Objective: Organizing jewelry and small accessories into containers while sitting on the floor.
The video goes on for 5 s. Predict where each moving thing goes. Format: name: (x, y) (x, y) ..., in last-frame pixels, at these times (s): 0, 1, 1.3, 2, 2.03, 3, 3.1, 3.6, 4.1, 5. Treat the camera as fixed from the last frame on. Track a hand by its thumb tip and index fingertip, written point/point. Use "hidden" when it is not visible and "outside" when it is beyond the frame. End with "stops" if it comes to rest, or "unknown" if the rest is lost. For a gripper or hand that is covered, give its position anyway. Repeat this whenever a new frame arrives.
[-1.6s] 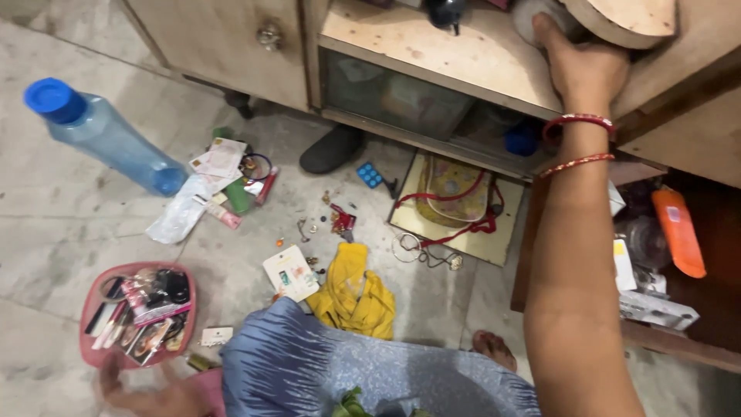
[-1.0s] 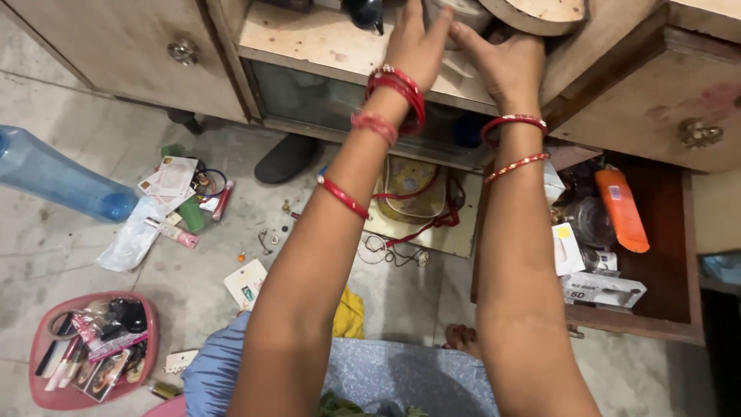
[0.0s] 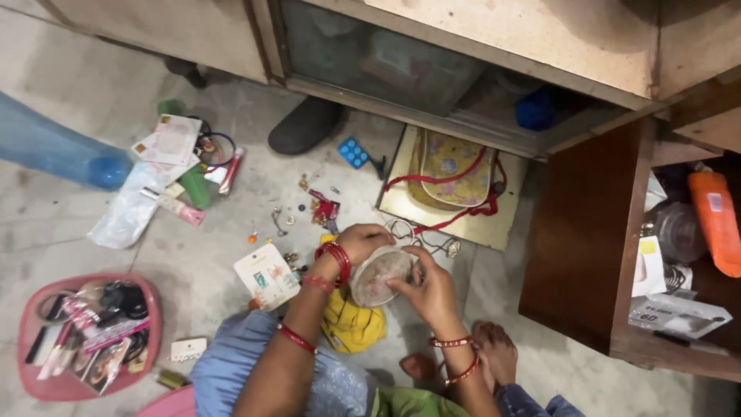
round translucent plastic container: (382, 275) (377, 291) (374, 292) (375, 291) (375, 292) (380, 278) (382, 283) (370, 271) (371, 268) (389, 270)
round translucent plastic lid: (381, 278) (371, 290) (369, 290) (360, 298) (360, 299) (363, 316) (373, 319) (412, 297) (394, 296) (394, 296)
left hand: (389, 240)/(393, 243) (399, 264)/(399, 265) (400, 260)/(400, 262) (400, 260)/(402, 262) (400, 260)/(403, 262) (391, 243)/(392, 245) (386, 238)/(386, 239) (376, 235)/(367, 233) (369, 240)/(366, 235) (376, 245)/(371, 229)
right hand: (391, 282)/(406, 252) (380, 297)/(389, 282) (379, 298)/(378, 283) (378, 300)/(380, 294) (378, 301)/(380, 295) (388, 310)/(387, 306) (393, 312)/(397, 308) (426, 324)/(432, 293) (402, 258)/(397, 237) (455, 261)/(459, 260)

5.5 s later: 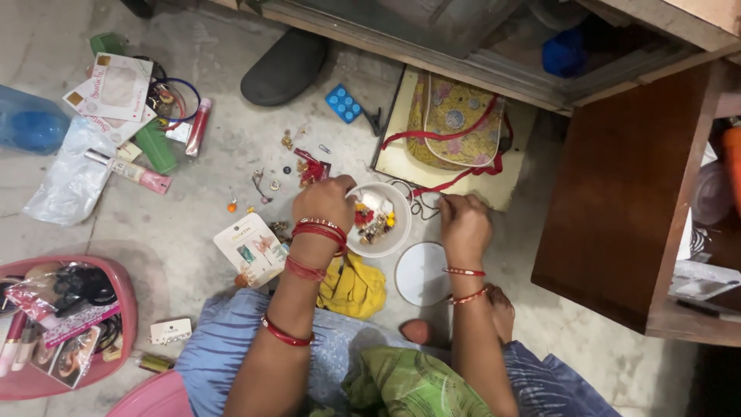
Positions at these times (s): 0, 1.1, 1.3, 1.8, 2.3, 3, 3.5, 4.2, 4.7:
round translucent plastic container: (377, 220) (378, 254) (356, 256) stops
small gold earring: (286, 140) (286, 140) (286, 140) (298, 150) (311, 161) (272, 174) (274, 170) (278, 164) (340, 160)
left hand: (350, 197)/(350, 189) (375, 224)/(368, 216) (335, 171)/(330, 172) (222, 148)/(228, 141) (294, 157)/(297, 137) (257, 166)/(272, 158) (230, 174)/(241, 162) (274, 164)/(279, 140) (329, 165)/(329, 148)
right hand: (443, 202)/(448, 200) (385, 191)/(387, 183) (329, 153)/(327, 144) (282, 145)/(278, 132) (321, 158)/(310, 147) (300, 140)/(298, 134) (302, 142)/(302, 136) (278, 168)/(276, 151) (346, 165)/(340, 151)

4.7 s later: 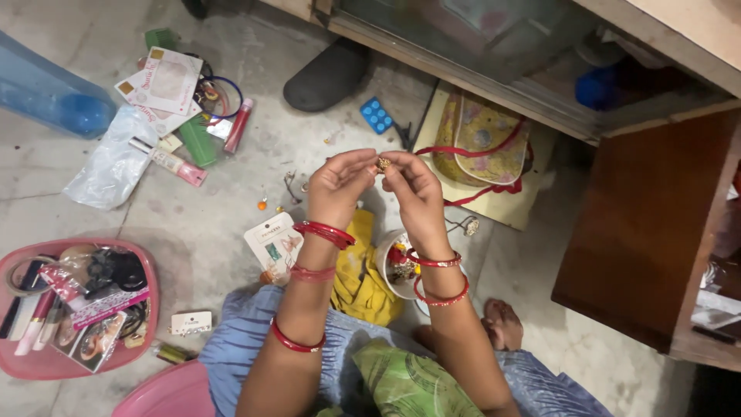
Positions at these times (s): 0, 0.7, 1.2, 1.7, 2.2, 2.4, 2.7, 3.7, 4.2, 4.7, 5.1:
bunch of red hair clips and trinkets: (344, 178) (344, 178) (344, 178) (344, 178) (367, 180) (366, 183) (375, 180) (361, 188) (365, 179) stops
small gold earring: (382, 164) (402, 186) (397, 195) (392, 203) hidden hidden hidden hidden hidden hidden hidden
left hand: (369, 169)/(369, 152) (389, 182)/(392, 172) (266, 135)/(264, 128) (188, 144)/(190, 139) (189, 146)/(193, 139) (191, 144)/(196, 136) (191, 144)/(195, 136) (353, 180)/(356, 158) (345, 178)/(353, 158) (339, 172)/(348, 157) (331, 170)/(349, 156)
right hand: (389, 170)/(383, 157) (410, 195)/(412, 178) (393, 211)/(396, 199) (299, 253)/(285, 232) (365, 188)/(365, 174) (360, 192)/(365, 177) (383, 180)/(378, 174) (369, 181)/(362, 177) (376, 179)/(367, 162) (378, 174)/(371, 164) (386, 172)/(373, 163)

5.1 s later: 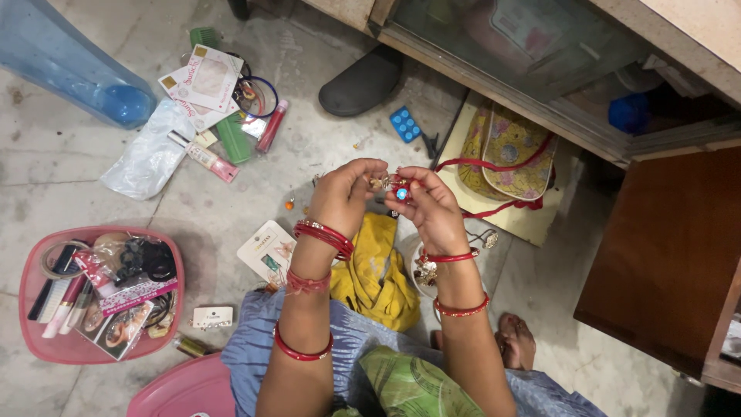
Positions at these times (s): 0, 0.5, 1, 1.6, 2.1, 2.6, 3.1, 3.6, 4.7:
gold beaded earring: hidden hidden (363, 172) (386, 177) (386, 176) (391, 177) (393, 175) (391, 174) hidden
left hand: (363, 178)/(382, 165) (367, 174)/(373, 153) (295, 141)/(285, 126) (294, 140)/(286, 127) (379, 180)/(382, 165) (379, 185)/(387, 166) (373, 187)/(386, 165) (380, 188)/(388, 165) (336, 149)/(327, 131)
right hand: (415, 183)/(403, 173) (396, 187)/(397, 174) (379, 184)/(376, 171) (392, 180)/(390, 178) (398, 177)/(395, 171) (404, 172)/(404, 163) (408, 171)/(406, 164) (408, 173)/(407, 165) (404, 186)/(402, 175)

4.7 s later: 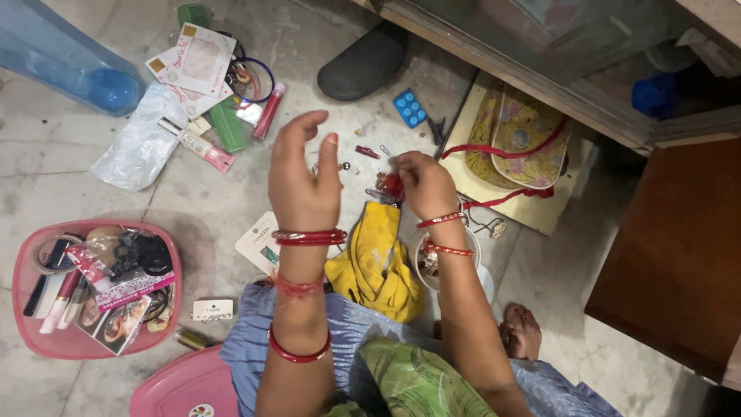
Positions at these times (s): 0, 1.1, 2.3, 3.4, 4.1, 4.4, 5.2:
bunch of gold and dark jewelry: (332, 225) (332, 225) (375, 207) (300, 166) (286, 164) (288, 165) (248, 166)
left hand: (328, 136)/(318, 116) (230, 135)/(214, 122) (236, 130)/(222, 118) (261, 132)/(276, 129) (257, 133)/(267, 127) (248, 139)/(264, 133) (204, 155)/(220, 138)
right hand: (403, 171)/(401, 160) (356, 208)/(359, 198) (395, 195)/(386, 198) (365, 183)/(361, 164) (389, 257)/(385, 252) (422, 207)/(428, 196) (356, 215)/(348, 204)

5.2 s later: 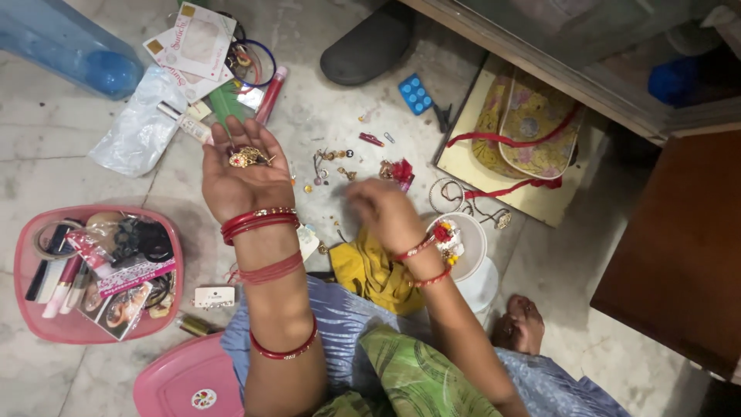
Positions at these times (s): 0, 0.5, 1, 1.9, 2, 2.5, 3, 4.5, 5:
bunch of gold and dark jewelry: (247, 158) (242, 160) (242, 158) (241, 159) (237, 161) (213, 168) (206, 175) (200, 165) (199, 161)
left hand: (202, 146)/(218, 128) (196, 148)/(209, 130) (196, 146)/(210, 128) (194, 147)/(208, 131) (190, 149)/(203, 133) (162, 163)/(179, 144) (143, 176)/(167, 149) (141, 165)/(160, 144) (138, 158)/(159, 135)
right hand: (358, 207)/(349, 196) (324, 212)/(320, 204) (328, 185)/(317, 181) (334, 188)/(324, 180) (330, 204)/(325, 197) (324, 191)/(319, 165) (294, 176)/(334, 127) outside unknown

